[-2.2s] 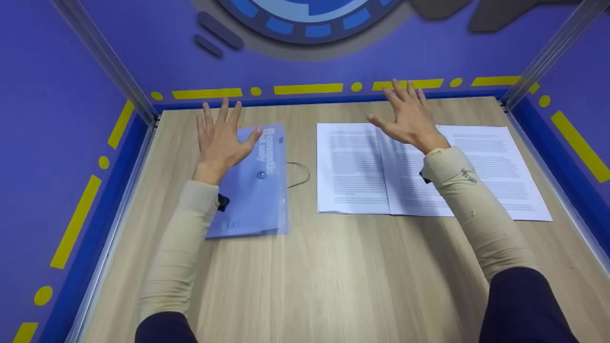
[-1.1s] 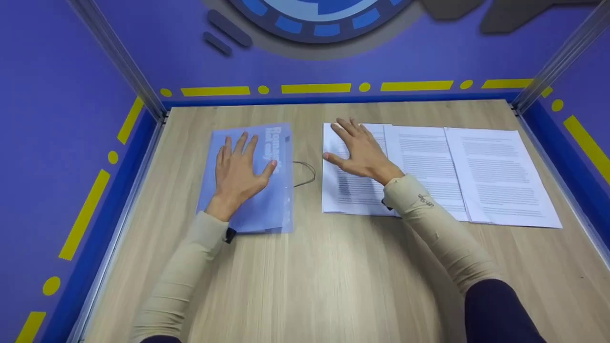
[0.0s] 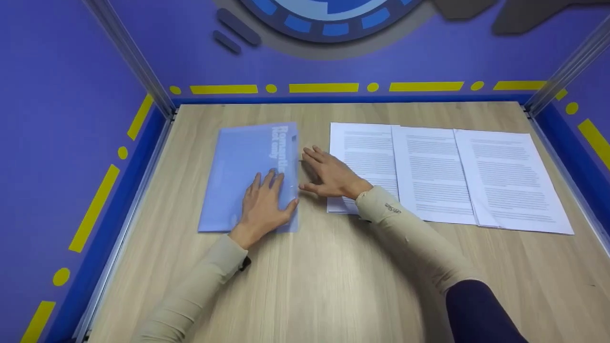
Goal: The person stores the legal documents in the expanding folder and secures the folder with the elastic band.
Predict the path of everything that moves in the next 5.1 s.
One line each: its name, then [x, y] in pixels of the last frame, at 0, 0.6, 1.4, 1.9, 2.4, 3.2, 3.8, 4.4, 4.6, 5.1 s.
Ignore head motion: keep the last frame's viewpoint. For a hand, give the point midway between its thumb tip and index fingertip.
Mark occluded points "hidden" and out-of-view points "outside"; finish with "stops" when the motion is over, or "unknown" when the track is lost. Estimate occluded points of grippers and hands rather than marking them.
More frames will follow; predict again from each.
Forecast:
left hand: [293, 189] [293, 197] [287, 192] [279, 190] [265, 188] [249, 183] [232, 184] [238, 183] stops
right hand: [306, 173] [301, 180] [301, 181] [301, 181] [301, 181] [301, 181] [301, 181] [301, 181] [301, 179] [320, 168]

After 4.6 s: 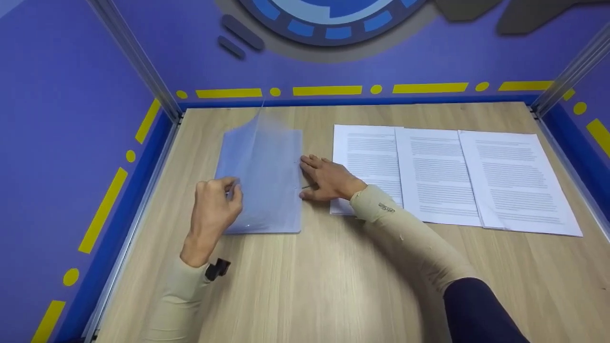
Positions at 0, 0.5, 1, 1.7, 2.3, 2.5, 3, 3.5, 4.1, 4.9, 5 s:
right hand: [305, 181] [323, 170] [375, 158] unknown

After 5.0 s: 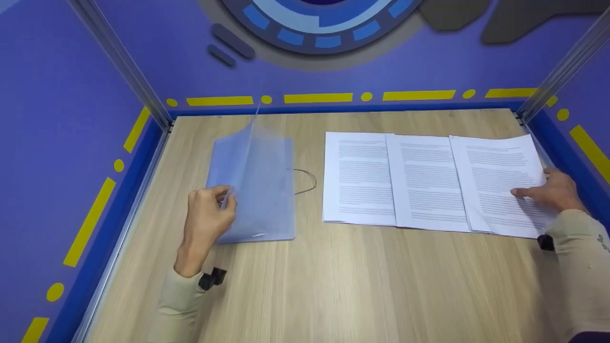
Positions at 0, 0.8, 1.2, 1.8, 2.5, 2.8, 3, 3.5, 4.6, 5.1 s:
stapled white printed document: [502, 185] [502, 187] [497, 186] [485, 173] [470, 164] [465, 161] [460, 159] [444, 157] [413, 157] [393, 156]
right hand: [533, 187] [552, 191] [544, 190] [528, 183] [510, 175] unknown

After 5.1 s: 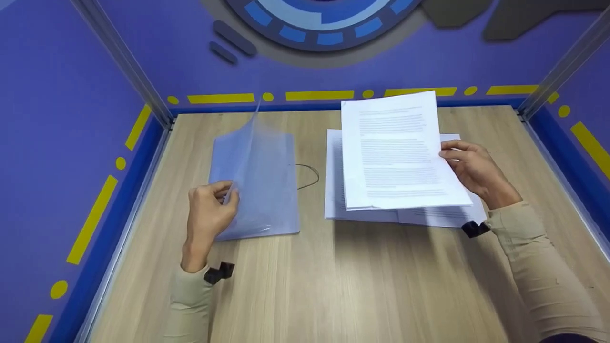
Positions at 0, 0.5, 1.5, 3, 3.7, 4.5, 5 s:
stapled white printed document: [396, 152] [374, 152] [328, 149] [289, 152] [279, 157] [269, 162] [264, 165]
right hand: [439, 155] [417, 152] [374, 141] [332, 135] [317, 140] [298, 148] [290, 153]

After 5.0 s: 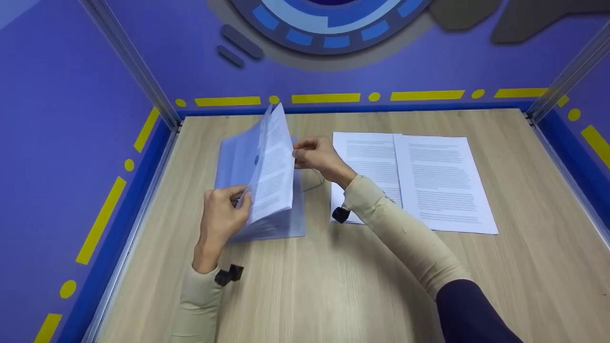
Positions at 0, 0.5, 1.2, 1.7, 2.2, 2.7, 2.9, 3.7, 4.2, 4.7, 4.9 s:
right hand: [295, 156] [289, 158] [280, 162] [276, 165] [277, 164] [289, 161] [297, 161] [362, 154] [404, 157] [437, 167] [447, 169]

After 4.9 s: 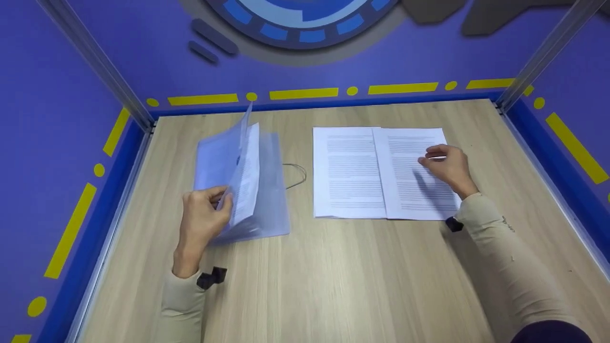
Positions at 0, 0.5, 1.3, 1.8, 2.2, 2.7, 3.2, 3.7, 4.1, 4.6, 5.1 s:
stapled white printed document: [419, 172] [419, 172] [419, 172] [420, 172] [420, 172] [420, 172] [420, 171] [418, 166] [414, 167] [409, 163] [397, 160]
right hand: [425, 160] [446, 166] [451, 173] [452, 173] [452, 173] [458, 172] [457, 172] [455, 171] [452, 170] [447, 168] [434, 164]

